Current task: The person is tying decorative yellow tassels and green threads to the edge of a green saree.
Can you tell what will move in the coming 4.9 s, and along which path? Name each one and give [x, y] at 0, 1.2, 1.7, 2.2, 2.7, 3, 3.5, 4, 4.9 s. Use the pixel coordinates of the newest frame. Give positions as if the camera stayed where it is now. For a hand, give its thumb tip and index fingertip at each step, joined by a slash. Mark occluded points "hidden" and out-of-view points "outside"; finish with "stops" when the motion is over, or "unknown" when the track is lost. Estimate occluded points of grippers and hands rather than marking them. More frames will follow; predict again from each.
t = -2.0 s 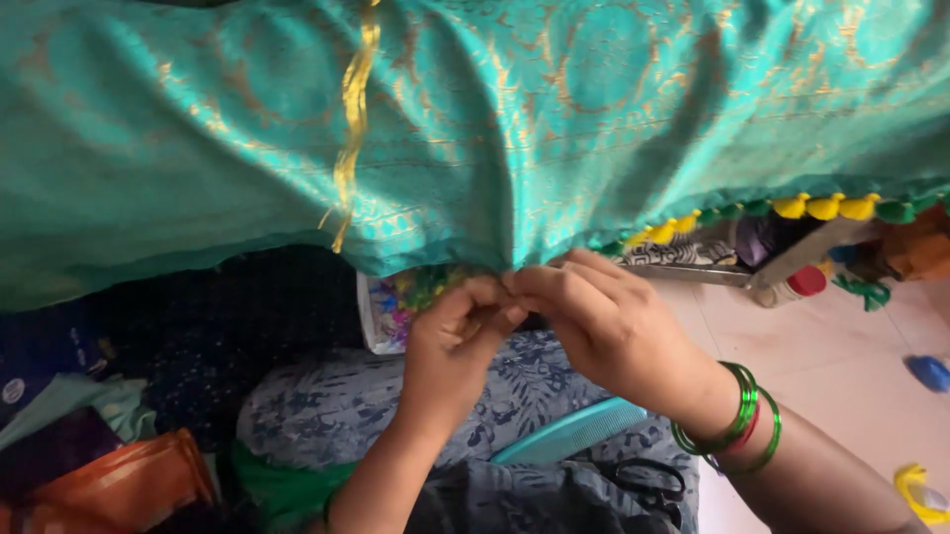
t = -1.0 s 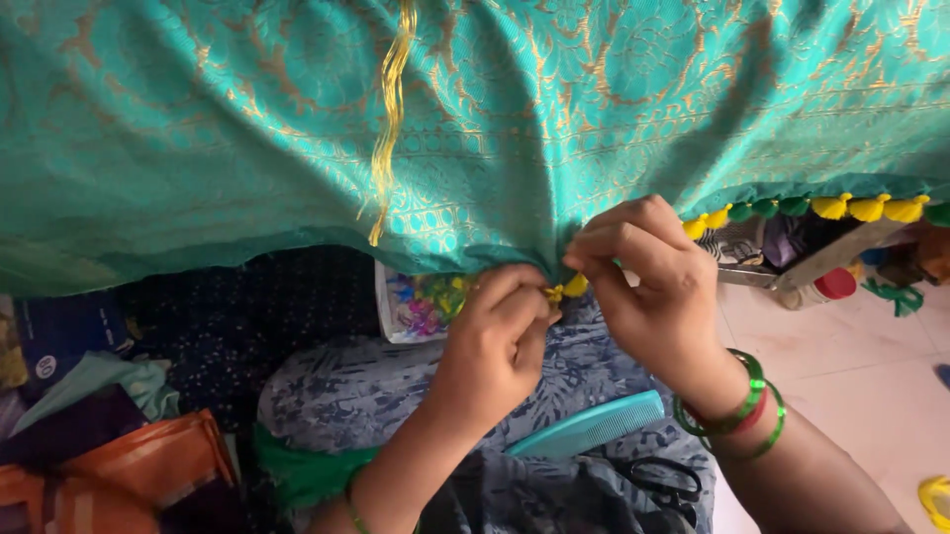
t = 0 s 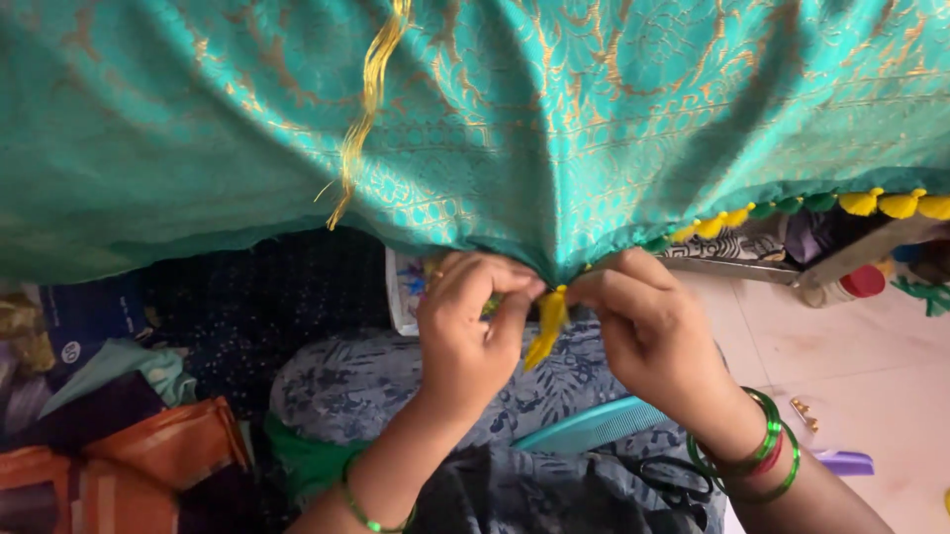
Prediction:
black-handled scissors: [656, 475] [656, 475] [656, 475] [656, 475] [683, 464] [693, 460] [704, 455] [652, 358] [653, 307]
yellow thread bundle: [546, 326] [552, 302] [553, 307] [554, 312] [530, 281] [551, 286] [549, 281] [518, 274] [516, 291]
left hand: [528, 282]/[520, 287] [539, 282]/[529, 281] [575, 308]/[570, 299] [525, 269]/[511, 276] [530, 313]/[525, 312] [533, 279]/[535, 264] [533, 272]/[529, 278] [498, 288]/[491, 295] [519, 271]/[535, 271]
right hand: [608, 305]/[573, 297] [569, 287]/[556, 268] [605, 294]/[595, 290] [596, 291]/[606, 293] [599, 419]/[578, 404] [696, 530]/[661, 487] [738, 501]/[717, 476] [696, 431]/[704, 411] [695, 368]/[727, 309]

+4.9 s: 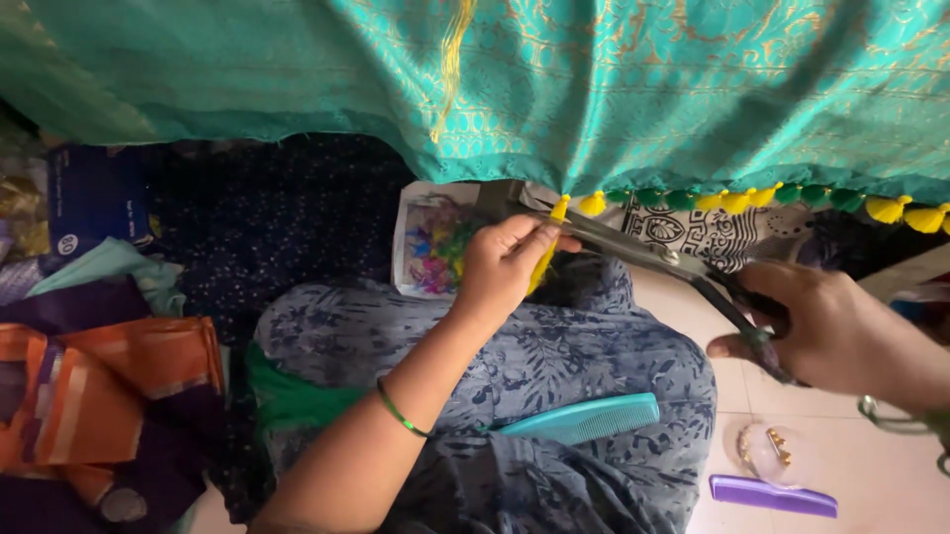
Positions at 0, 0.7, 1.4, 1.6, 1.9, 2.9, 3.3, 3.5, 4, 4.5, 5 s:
black-handled scissors: [686, 270] [623, 411] [599, 395] stops
yellow thread bundle: [546, 249] [452, 367] [434, 328] [539, 235] [697, 262] [597, 271] [550, 274] [539, 297] [556, 245] [560, 246] [638, 180]
thin metal needle: hidden hidden [491, 317] [586, 238] hidden hidden hidden hidden hidden [618, 196] [810, 119]
left hand: [553, 230]/[567, 234] [450, 378]/[462, 390] [380, 310]/[397, 314] [518, 238]/[511, 188] [607, 176]/[626, 193] [563, 245]/[567, 220] [565, 237]/[571, 233] [556, 228]/[562, 260] [562, 224]/[571, 240] [558, 207]/[586, 218] [553, 199]/[573, 200]
right hand: [706, 350]/[745, 300] [678, 465]/[662, 423] [507, 323]/[491, 315] [593, 246]/[580, 224] [681, 250]/[694, 237] [590, 268]/[583, 260] [578, 256]/[571, 254] [567, 253]/[566, 252] [604, 203]/[619, 202] [642, 177]/[641, 183] [855, 110]/[831, 118]

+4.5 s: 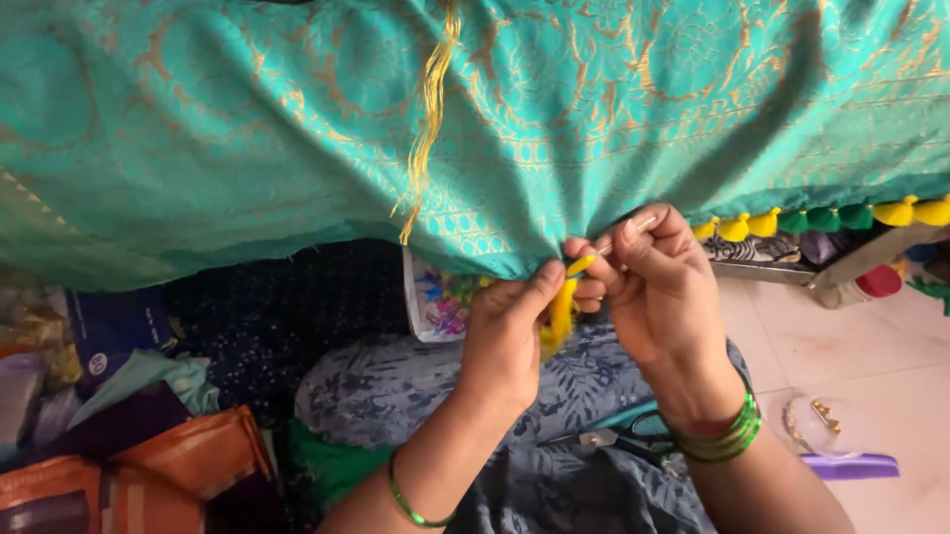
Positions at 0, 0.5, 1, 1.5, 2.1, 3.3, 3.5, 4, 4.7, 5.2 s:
teal comb: [626, 417] [626, 417] [626, 417] [626, 417] [626, 417] [650, 321] [674, 275] [666, 299] [662, 272] [557, 470]
yellow thread bundle: [561, 307] [629, 234] [664, 333] [552, 309] [574, 312] [548, 298] [548, 313] [534, 304] [527, 332] [552, 318]
thin metal needle: [612, 246] [800, 152] hidden hidden hidden hidden hidden hidden hidden hidden
left hand: [552, 268]/[582, 271] [545, 262]/[566, 256] [549, 295]/[558, 273] [550, 303]/[566, 308] [553, 290]/[557, 273] [555, 262]/[559, 263] [549, 259]/[550, 261] [546, 261]/[552, 264] [547, 264]/[549, 260] [557, 297]/[563, 300]
right hand: [633, 224]/[632, 229] [847, 139]/[823, 149] [916, 339]/[868, 342] [613, 291]/[580, 288] [598, 329]/[610, 313] [654, 337]/[614, 332] [654, 308]/[620, 298] [656, 303]/[611, 302] [646, 299]/[614, 287] [606, 460]/[571, 423]

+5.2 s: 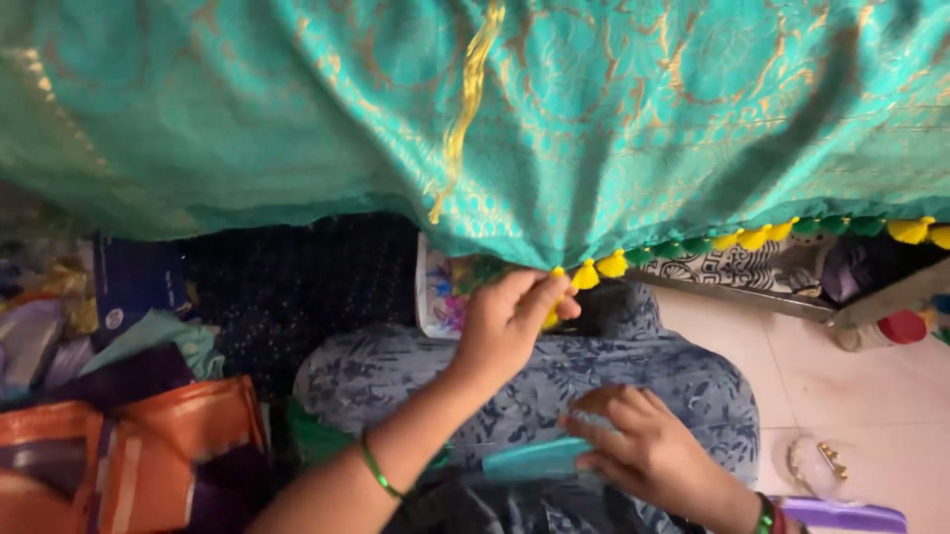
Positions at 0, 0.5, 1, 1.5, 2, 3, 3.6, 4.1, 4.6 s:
teal comb: [542, 458] [571, 427] stops
yellow thread bundle: [554, 304] [561, 325] [568, 324] [576, 287] [569, 332] hidden [572, 325] [565, 302] [566, 296]
thin gold thread strand: hidden hidden hidden hidden hidden [502, 188] [710, 273] [829, 322] [883, 338]
left hand: [560, 283]/[566, 288] [541, 307]/[532, 272] [477, 295]/[484, 302] [578, 297]/[579, 290] [574, 291]/[582, 282] [580, 282]/[582, 273] [572, 285]/[586, 296] [555, 273]/[570, 282] [551, 274]/[564, 281]
right hand: [592, 452]/[561, 411] [572, 273]/[565, 270] [577, 298]/[556, 306] [580, 291]/[583, 258] [583, 303]/[566, 305] [511, 265]/[490, 267] [641, 378]/[630, 374] [921, 334]/[904, 346] [949, 349]/[939, 354]

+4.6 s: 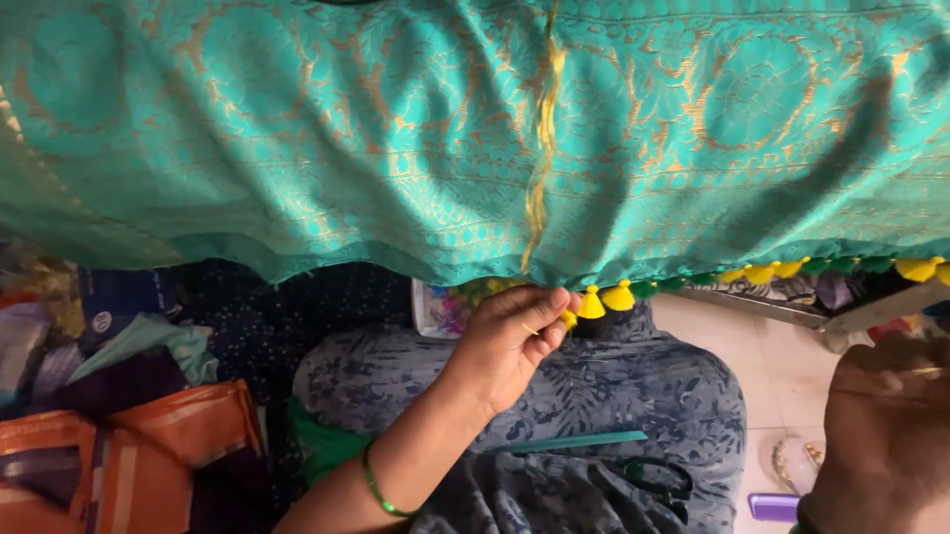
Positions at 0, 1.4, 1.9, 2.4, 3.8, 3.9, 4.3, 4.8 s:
thin gold thread strand: [891, 372] [554, 353] hidden hidden [533, 315] [538, 318] [567, 372] hidden

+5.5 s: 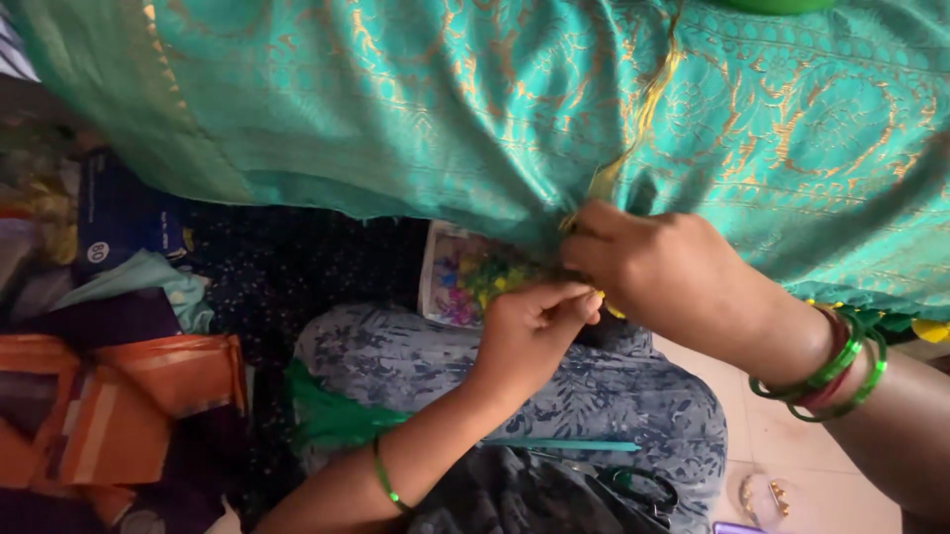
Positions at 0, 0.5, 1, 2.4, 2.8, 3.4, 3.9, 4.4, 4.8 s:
yellow thread bundle: [600, 298] [580, 332] [564, 326] [581, 319] [610, 327] [599, 324] [589, 336] [615, 315] [610, 316]
thin gold thread strand: hidden hidden hidden hidden hidden [591, 303] [606, 304] [619, 319] [630, 331]
left hand: [593, 303]/[598, 299] [603, 317]/[603, 312] [604, 321]/[595, 318] [610, 319]/[601, 314] [615, 341]/[595, 331] [586, 301]/[573, 300] [597, 301]/[605, 286] [614, 334]/[604, 333] [611, 344]/[603, 338]
right hand: [597, 287]/[578, 269] [629, 308]/[637, 287] [646, 332]/[607, 304] [635, 311]/[645, 299] [630, 315]/[622, 322] [625, 318]/[622, 323] [617, 323]/[627, 326] [625, 321]/[636, 316] [672, 360]/[657, 334]

